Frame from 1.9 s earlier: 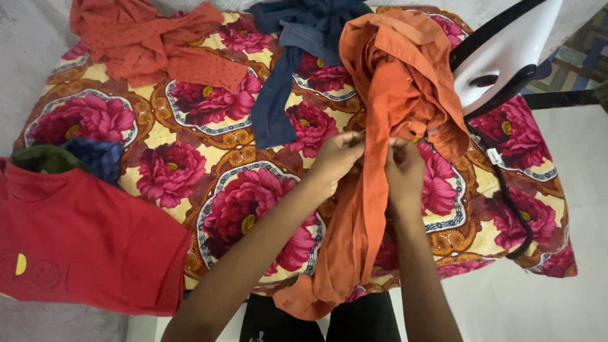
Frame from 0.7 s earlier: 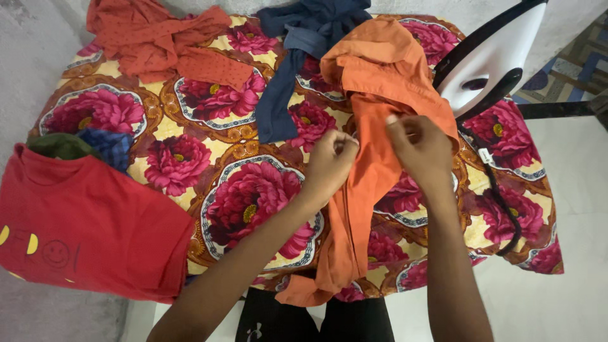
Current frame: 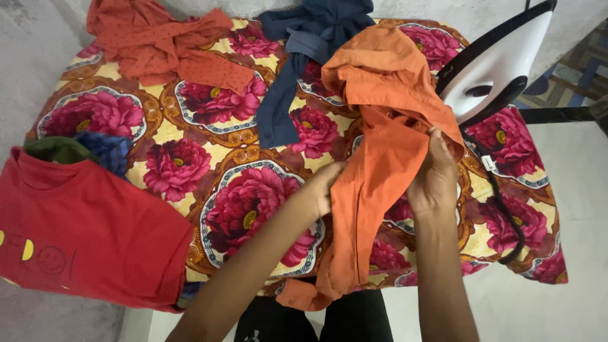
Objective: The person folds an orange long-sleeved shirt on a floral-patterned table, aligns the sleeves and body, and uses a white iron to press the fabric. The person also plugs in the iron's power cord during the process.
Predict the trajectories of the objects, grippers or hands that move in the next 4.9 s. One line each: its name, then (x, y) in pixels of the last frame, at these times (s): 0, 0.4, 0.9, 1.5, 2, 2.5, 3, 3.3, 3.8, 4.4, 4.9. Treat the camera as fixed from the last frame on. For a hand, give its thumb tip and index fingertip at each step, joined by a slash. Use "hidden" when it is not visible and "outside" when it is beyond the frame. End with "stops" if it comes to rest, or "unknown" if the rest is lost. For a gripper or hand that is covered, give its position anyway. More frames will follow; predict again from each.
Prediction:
orange long-sleeved shirt: (385, 138) (379, 140) (363, 128) (320, 138) (315, 132) (311, 133) (322, 130) (317, 129) (304, 117) (312, 118) (336, 114)
left hand: (351, 158)/(363, 161) (360, 136)/(369, 136) (377, 52)/(375, 29) (332, 56)/(328, 40) (295, 78)/(298, 73) (294, 75)/(292, 55) (314, 94)/(310, 86) (305, 97)/(309, 92) (269, 72)/(271, 70) (292, 45)/(294, 44) (320, 67)/(305, 61)
right hand: (437, 132)/(428, 122) (417, 145)/(412, 144) (385, 62)/(376, 60) (353, 57)/(345, 59) (358, 67)/(352, 79) (326, 112)/(319, 98) (327, 95)/(325, 78) (327, 103)/(329, 86) (374, 65)/(367, 62) (368, 73)/(380, 51) (393, 64)/(399, 43)

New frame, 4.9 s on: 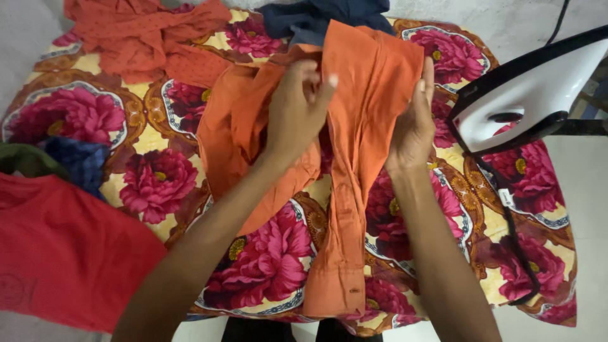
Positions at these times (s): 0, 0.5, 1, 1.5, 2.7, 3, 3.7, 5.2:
orange long-sleeved shirt: (347, 138) (339, 137) (305, 129) (299, 127) (328, 125) (313, 121) (304, 124) (312, 122)
left hand: (331, 83)/(314, 73) (331, 127)/(329, 128) (288, 94)/(294, 92) (277, 89)/(284, 85) (311, 117)/(315, 116) (301, 104)/(306, 100) (284, 92)/(292, 88) (301, 93)/(298, 88)
right hand: (420, 86)/(428, 57) (410, 88)/(419, 58) (425, 87)/(392, 82) (356, 107)/(350, 113) (404, 85)/(419, 63) (399, 92)/(370, 75) (367, 102)/(361, 103) (365, 100)/(352, 95)

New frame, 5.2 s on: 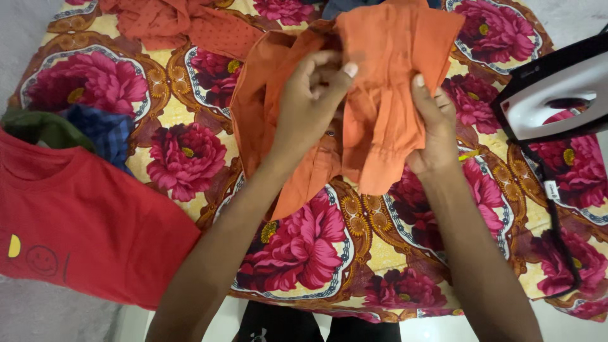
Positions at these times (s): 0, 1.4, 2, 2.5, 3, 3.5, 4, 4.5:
orange long-sleeved shirt: (356, 103) (362, 93) (362, 83) (356, 95) (345, 103) (342, 96) (327, 92) (328, 91)
left hand: (350, 70)/(344, 64) (345, 91)/(349, 92) (370, 110)/(368, 114) (349, 75)/(346, 89) (348, 81)/(348, 91) (343, 70)/(342, 85) (306, 51)/(308, 68) (306, 52)/(308, 68)
right hand: (419, 80)/(402, 73) (434, 69)/(415, 59) (446, 69)/(427, 55) (428, 79)/(399, 66) (412, 84)/(396, 77) (398, 116)/(422, 99) (346, 125)/(347, 103) (323, 142)/(335, 126)

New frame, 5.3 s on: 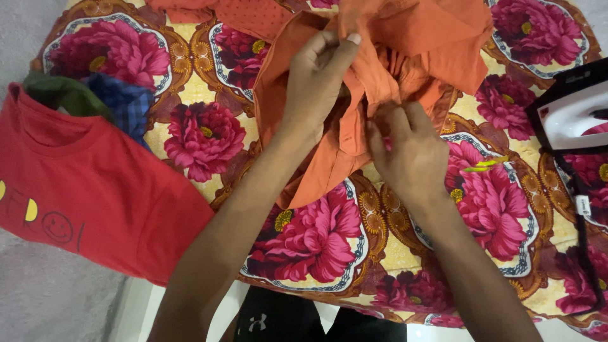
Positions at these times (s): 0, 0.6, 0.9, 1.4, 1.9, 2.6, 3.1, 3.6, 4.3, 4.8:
orange long-sleeved shirt: (371, 84) (370, 83) (366, 84) (369, 82) (366, 147) (269, 154) (267, 117) (353, 90) (368, 78) (403, 178)
left hand: (353, 39)/(353, 51) (348, 40)/(349, 48) (337, 31)/(343, 35) (351, 27)/(351, 46) (263, 137)/(288, 131) outside/(33, 169) outside/(76, 132) (185, 105)/(220, 85) (191, 128)/(221, 108) (204, 226)/(226, 204)
right hand: (369, 126)/(383, 114) (383, 121)/(389, 112) (357, 153)/(368, 153) (451, 112)/(448, 121) (503, 84)/(477, 96) (368, 167)/(367, 137) (392, 92)/(431, 41) (488, 86)/(536, 51) (448, 23)/(453, 28) (481, 176)/(489, 152)

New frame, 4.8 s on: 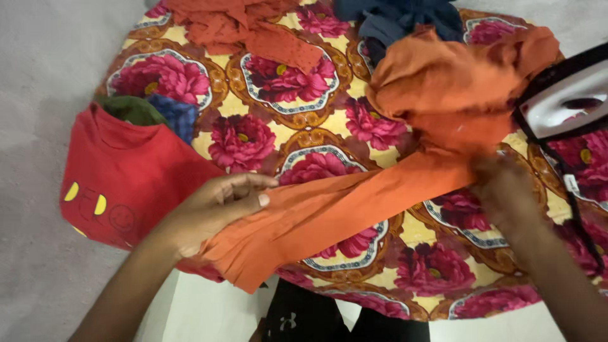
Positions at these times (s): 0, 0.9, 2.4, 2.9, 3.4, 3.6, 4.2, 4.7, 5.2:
orange long-sleeved shirt: (418, 157) (430, 158) (456, 166) (455, 179) (462, 187) (460, 189) (495, 173) (480, 211) (468, 171)
left hand: (262, 199)/(274, 187) (264, 233)/(274, 209) (240, 193)/(247, 176) (251, 197)/(257, 186) (255, 199)/(253, 183) (259, 203)/(252, 186) (218, 188)/(200, 172) (240, 172)/(207, 168) (289, 112)/(278, 112)
right hand: (481, 157)/(485, 138) (551, 73)/(560, 59) (527, 156)/(547, 145) (451, 155)/(444, 143) (489, 204)/(500, 191) (481, 197)/(492, 172) outside outside (558, 131)/(559, 143)

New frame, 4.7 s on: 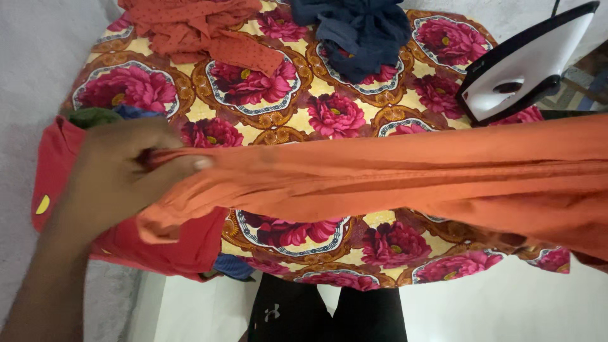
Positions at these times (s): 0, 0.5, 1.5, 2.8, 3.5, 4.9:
orange long-sleeved shirt: (427, 181) (426, 150) (407, 147) (370, 148) (376, 147) (410, 160)
left hand: (203, 164)/(171, 164) (255, 108)/(245, 109) (174, 121)/(174, 131) (199, 123)/(188, 119) (204, 135)/(181, 117) (351, 181)/(355, 150)
right hand: (591, 111)/(572, 121) (502, 107)/(505, 118) (448, 183)/(462, 148) (394, 120)/(399, 120) (398, 171)/(403, 161) (427, 133)/(424, 116)

